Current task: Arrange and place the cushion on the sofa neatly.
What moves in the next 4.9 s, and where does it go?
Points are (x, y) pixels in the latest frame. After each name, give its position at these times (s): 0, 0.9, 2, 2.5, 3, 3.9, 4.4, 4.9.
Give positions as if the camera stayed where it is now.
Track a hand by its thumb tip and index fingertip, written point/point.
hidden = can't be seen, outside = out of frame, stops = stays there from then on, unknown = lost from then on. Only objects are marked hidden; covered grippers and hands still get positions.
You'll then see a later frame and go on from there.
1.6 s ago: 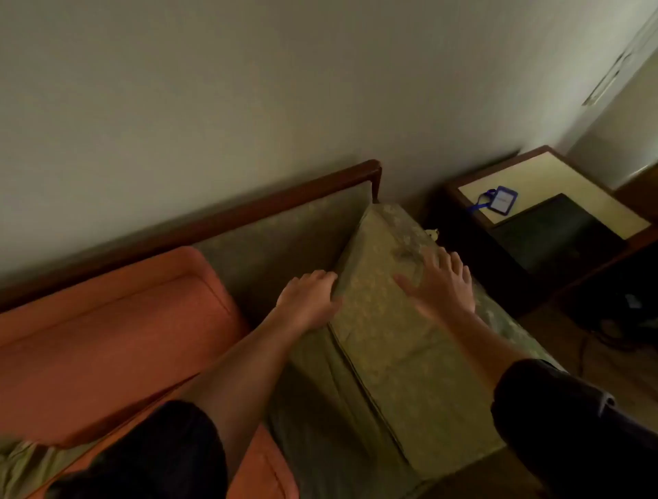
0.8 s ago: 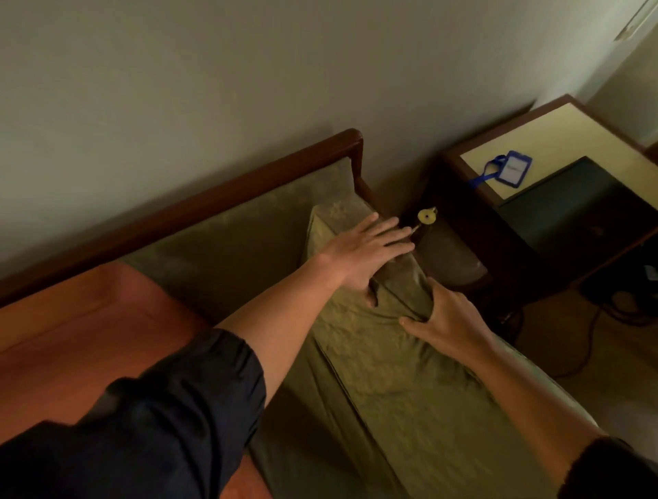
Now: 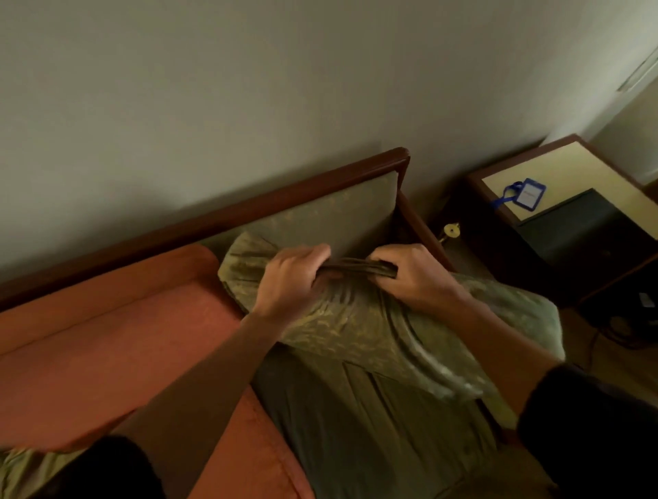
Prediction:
green leaf-patterned cushion: (391, 324) (383, 281) (383, 281) (383, 281) (383, 281) (322, 282) (318, 278) (315, 278)
orange back cushion: (108, 350) (108, 350) (120, 341) (66, 374) stops
left hand: (336, 269)/(324, 267) (190, 307)/(175, 273) outside outside (281, 281)/(276, 250) (225, 252)/(235, 253) (237, 243)/(238, 237) (251, 251)/(237, 233)
right hand: (371, 273)/(368, 273) (250, 303)/(230, 260) (43, 317)/(30, 303) (24, 345)/(11, 313) (356, 277)/(362, 250) (366, 219)/(360, 217) (341, 205)/(341, 200) (328, 235)/(325, 205)

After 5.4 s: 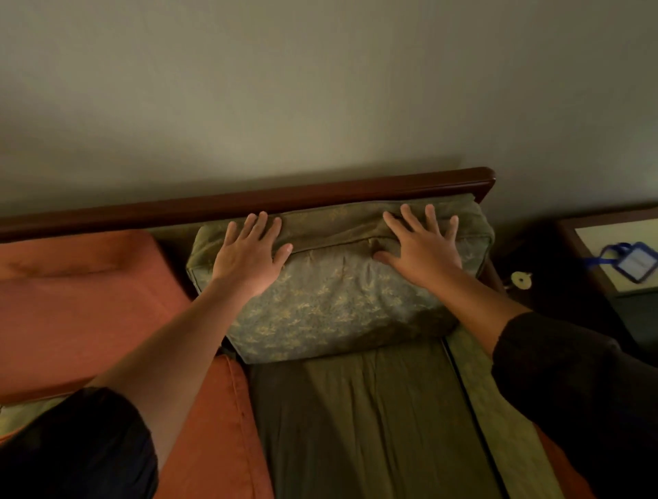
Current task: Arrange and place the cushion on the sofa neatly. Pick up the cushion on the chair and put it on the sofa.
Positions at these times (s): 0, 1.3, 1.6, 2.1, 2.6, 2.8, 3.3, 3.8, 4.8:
green leaf-patterned cushion: (341, 288) (336, 264) stops
left hand: (287, 242)/(276, 215) outside unknown
right hand: (374, 250)/(386, 210) outside unknown

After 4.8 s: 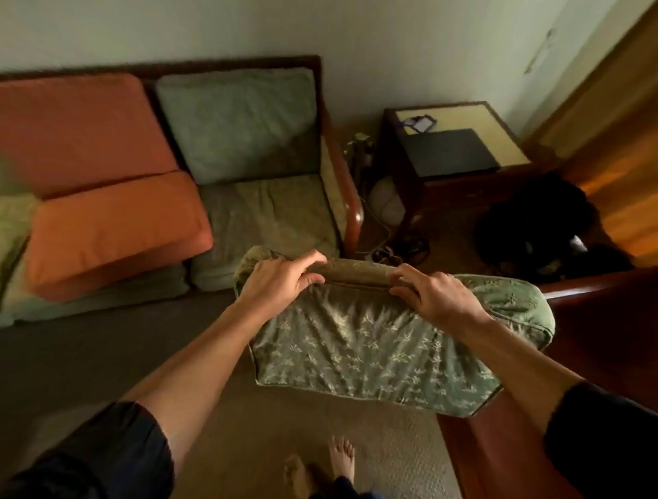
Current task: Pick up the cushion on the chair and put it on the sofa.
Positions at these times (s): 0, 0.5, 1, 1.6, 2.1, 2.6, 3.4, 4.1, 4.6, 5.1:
green leaf-patterned cushion: (386, 334) (214, 324) (24, 302) outside outside outside outside outside outside outside
left hand: (323, 276)/(323, 257) (51, 305)/(61, 291) outside outside outside outside outside outside outside outside
right hand: (389, 291)/(389, 273) (153, 282)/(157, 267) outside outside outside outside outside outside outside outside

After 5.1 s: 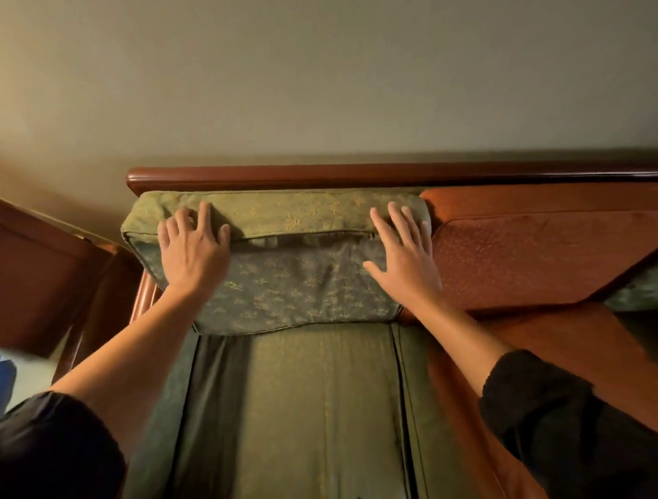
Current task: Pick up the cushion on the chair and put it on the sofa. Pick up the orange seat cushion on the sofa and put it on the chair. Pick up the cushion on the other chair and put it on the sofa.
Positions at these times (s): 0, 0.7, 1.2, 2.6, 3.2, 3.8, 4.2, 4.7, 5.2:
green leaf-patterned cushion: (288, 265) (281, 243) stops
orange seat cushion: (560, 360) (560, 360) (637, 435) (338, 442) (316, 415) stops
left hand: (223, 226)/(205, 204) (507, 384)/(473, 366) (494, 417)/(451, 382) (219, 438)/(213, 453) (265, 451)/(251, 433) outside outside unknown
right hand: (365, 261)/(379, 208) (585, 429)/(613, 411) (590, 463)/(651, 455) outside outside/(363, 481) outside outside unknown

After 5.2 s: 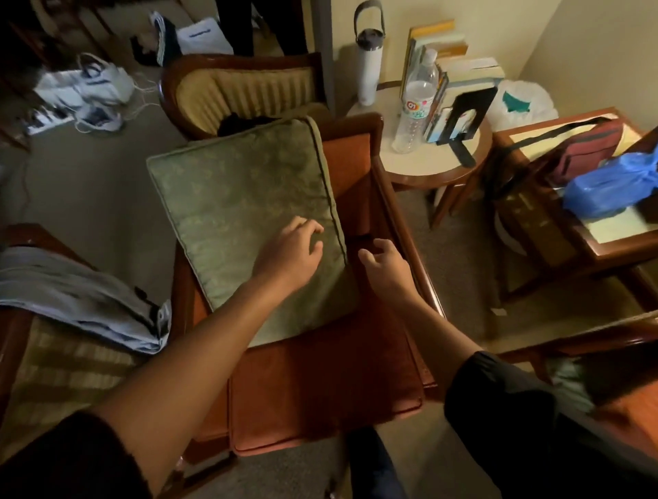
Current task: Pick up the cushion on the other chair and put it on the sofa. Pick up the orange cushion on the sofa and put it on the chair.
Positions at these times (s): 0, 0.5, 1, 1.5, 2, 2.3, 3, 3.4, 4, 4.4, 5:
green leaf-patterned cushion: (252, 221) (252, 221) (238, 226) (253, 244) (331, 342) (454, 473) outside outside outside outside outside
left hand: (321, 236)/(322, 228) (337, 195)/(349, 175) (326, 194)/(328, 188) (327, 210)/(339, 205) (367, 280)/(390, 265) (520, 457)/(524, 421) outside outside outside outside outside
right hand: (364, 248)/(376, 239) (346, 226)/(355, 224) (331, 231)/(335, 226) (334, 258)/(339, 247) (379, 344)/(395, 330) outside unknown

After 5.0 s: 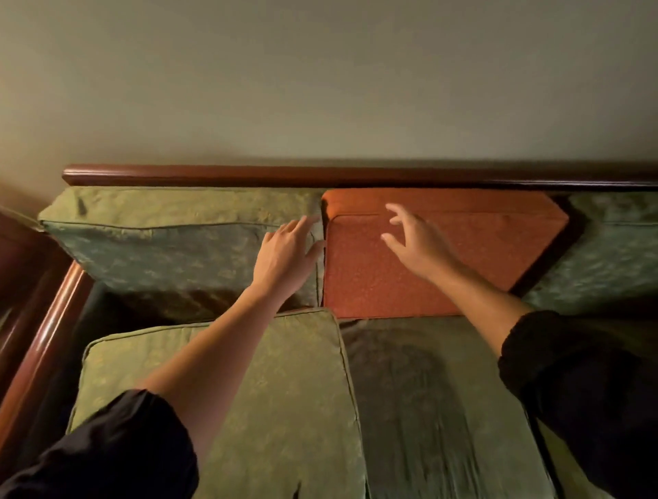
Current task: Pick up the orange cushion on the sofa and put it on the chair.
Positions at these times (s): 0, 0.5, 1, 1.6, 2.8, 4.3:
orange back cushion: (437, 252) (437, 252) (423, 265) (526, 324) outside hidden
left hand: (321, 238)/(318, 216) (384, 219)/(381, 198) (383, 223)/(388, 209) (548, 230)/(554, 213) outside unknown
right hand: (382, 233)/(388, 204) (480, 230)/(486, 195) (493, 240)/(490, 225) outside unknown

